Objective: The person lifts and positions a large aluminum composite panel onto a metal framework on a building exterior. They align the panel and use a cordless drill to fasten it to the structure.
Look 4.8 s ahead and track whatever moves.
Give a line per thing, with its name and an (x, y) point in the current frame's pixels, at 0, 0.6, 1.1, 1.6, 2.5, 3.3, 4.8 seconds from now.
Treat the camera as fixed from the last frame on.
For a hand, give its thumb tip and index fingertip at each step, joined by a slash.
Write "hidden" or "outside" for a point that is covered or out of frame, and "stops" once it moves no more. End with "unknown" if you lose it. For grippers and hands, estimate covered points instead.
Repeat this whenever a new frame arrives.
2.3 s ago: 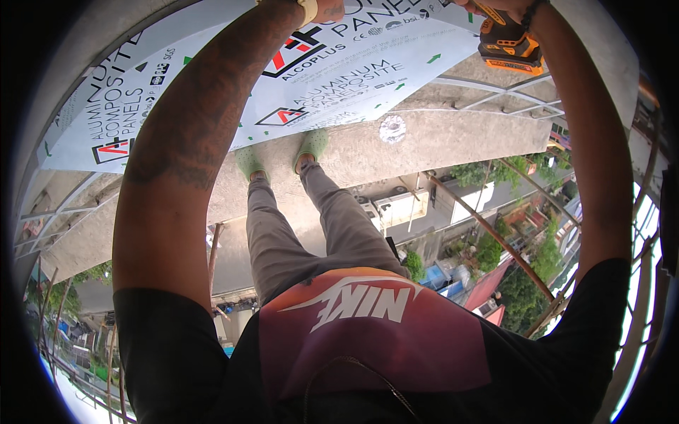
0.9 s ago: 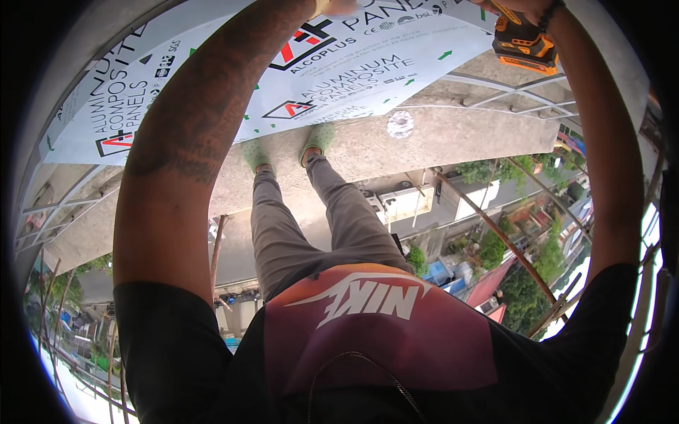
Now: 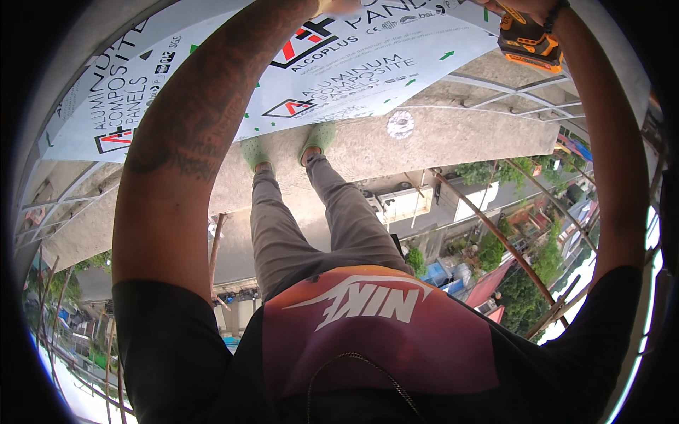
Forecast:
orange and black cordless drill: (526, 34) (524, 31) (525, 29) (523, 25) (551, 61) (418, 206) (415, 205)
left hand: outside outside outside outside outside (370, 13)/outside outside
right hand: outside outside outside outside (548, 77)/(534, 47) (419, 220)/(419, 208) (412, 211)/(409, 198)

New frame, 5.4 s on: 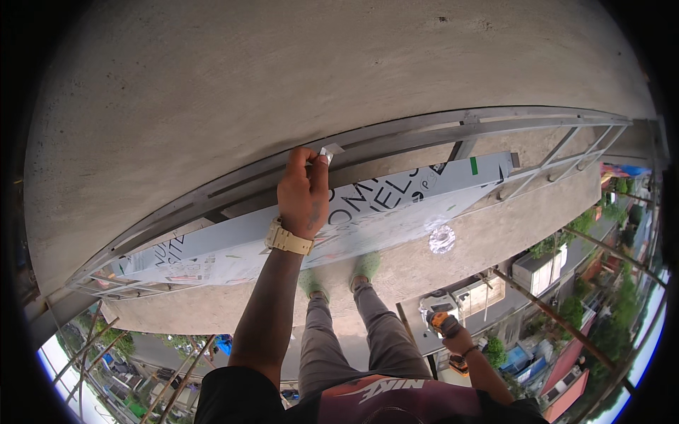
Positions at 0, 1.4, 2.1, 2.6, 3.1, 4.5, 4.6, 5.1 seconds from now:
orange and black cordless drill: (449, 334) (441, 323) (378, 360) (375, 361) (359, 348) (163, 304) (164, 306) (163, 289)
small metal angle piece: (328, 153) (253, 391) (185, 357) (154, 344) hidden hidden hidden hidden
left hand: (322, 157)/(315, 162) (251, 391)/(250, 387) (181, 356)/(181, 353) (152, 343)/(152, 337) (194, 371)/(190, 362) (173, 251)/(154, 226) (175, 252)/(156, 228) (167, 257)/(156, 231)
right hand: (445, 340)/(447, 331) (438, 329)/(438, 321) (374, 366)/(374, 365) (373, 371)/(375, 364) (353, 347)/(353, 342) (161, 309)/(161, 289) (162, 309)/(161, 289) (159, 292)/(162, 270)

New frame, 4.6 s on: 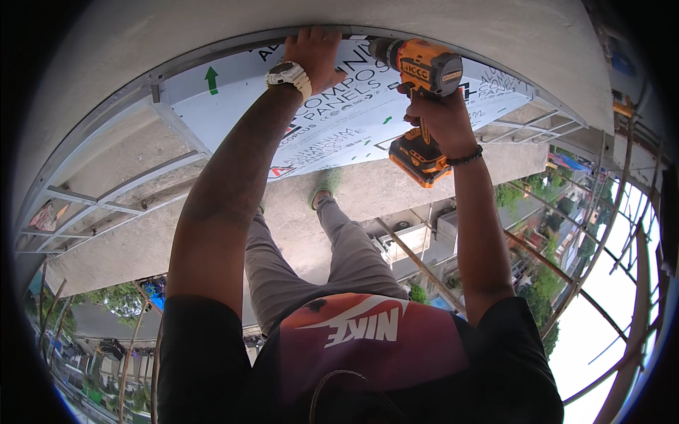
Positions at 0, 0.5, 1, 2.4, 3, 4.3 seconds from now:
orange and black cordless drill: (426, 99) (426, 82) (420, 82) (422, 78) (422, 79) (444, 72)
right hand: (412, 105)/(403, 84) (412, 84)/(404, 66) (406, 84)/(398, 68) (410, 80)/(399, 64) (412, 82)/(402, 66) (403, 53)/(409, 53)

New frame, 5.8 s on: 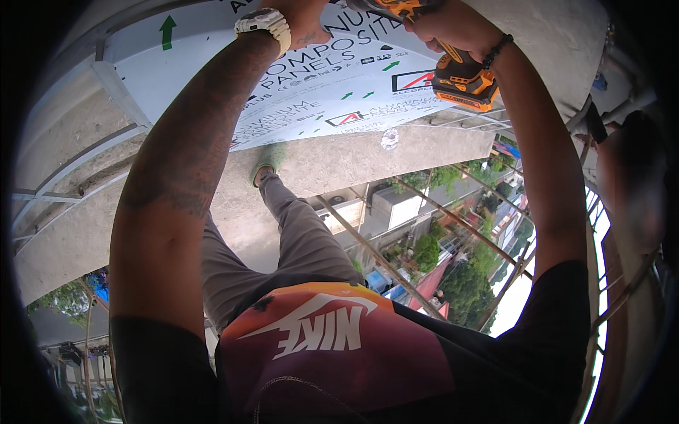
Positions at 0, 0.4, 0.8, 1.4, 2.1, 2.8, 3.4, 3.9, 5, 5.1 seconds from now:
orange and black cordless drill: (448, 48) (439, 36) (441, 37) (442, 34) (454, 49) (394, 176) (379, 185) (372, 190) (364, 215) (362, 215)
small metal angle piece: hidden hidden hidden hidden hidden outside outside outside (306, 0) outside
left hand: (326, 35)/(319, 6) (322, 33)/(314, 6) (322, 33)/(314, 6) (320, 34)/outside (323, 34)/outside outside/(304, 2) (325, 2)/(300, 7) outside/(300, 1) (303, 0)/outside (302, 0)/outside
right hand: (422, 36)/(423, 29) (423, 33)/(421, 25) (423, 32)/(421, 26) (419, 28)/(418, 22) (442, 63)/(429, 36) (389, 187)/(388, 164) (376, 196)/(377, 174) (368, 198)/(369, 181) (358, 218)/(359, 201) (357, 219)/(358, 202)

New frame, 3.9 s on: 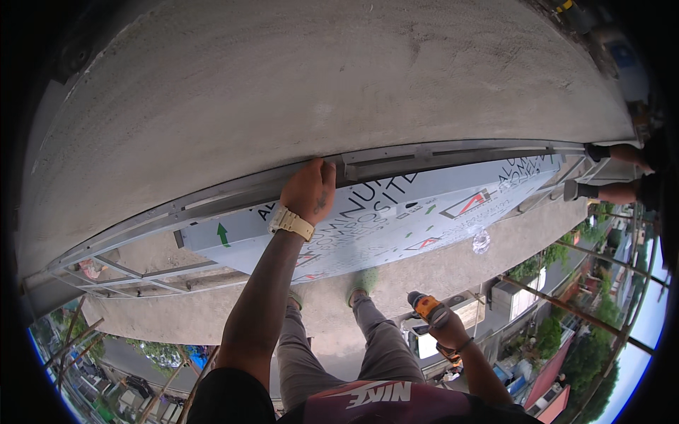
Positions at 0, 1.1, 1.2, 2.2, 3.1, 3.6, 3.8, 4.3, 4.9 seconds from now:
orange and black cordless drill: (436, 320) (436, 339) (435, 340) (439, 350) (412, 345) (406, 383) (413, 379) (448, 355) (425, 341)
small metal angle piece: (336, 167) (332, 168) (329, 166) (334, 160) hidden hidden hidden (241, 335) (225, 340)
left hand: (331, 166)/(322, 176) (327, 172)/(317, 169) (326, 172)/(317, 169) (331, 167)/(321, 165) (200, 268)/(189, 228) (217, 295)/(214, 279) (227, 334)/(225, 332) (235, 333)/(236, 332) (220, 339)/(224, 342)
right hand: (432, 328)/(433, 311) (429, 343)/(432, 326) (429, 344)/(432, 327) (431, 354)/(432, 350) (406, 348)/(408, 342) (399, 389)/(401, 385) (403, 392)/(406, 386) (437, 366)/(440, 363) (416, 358)/(422, 348)

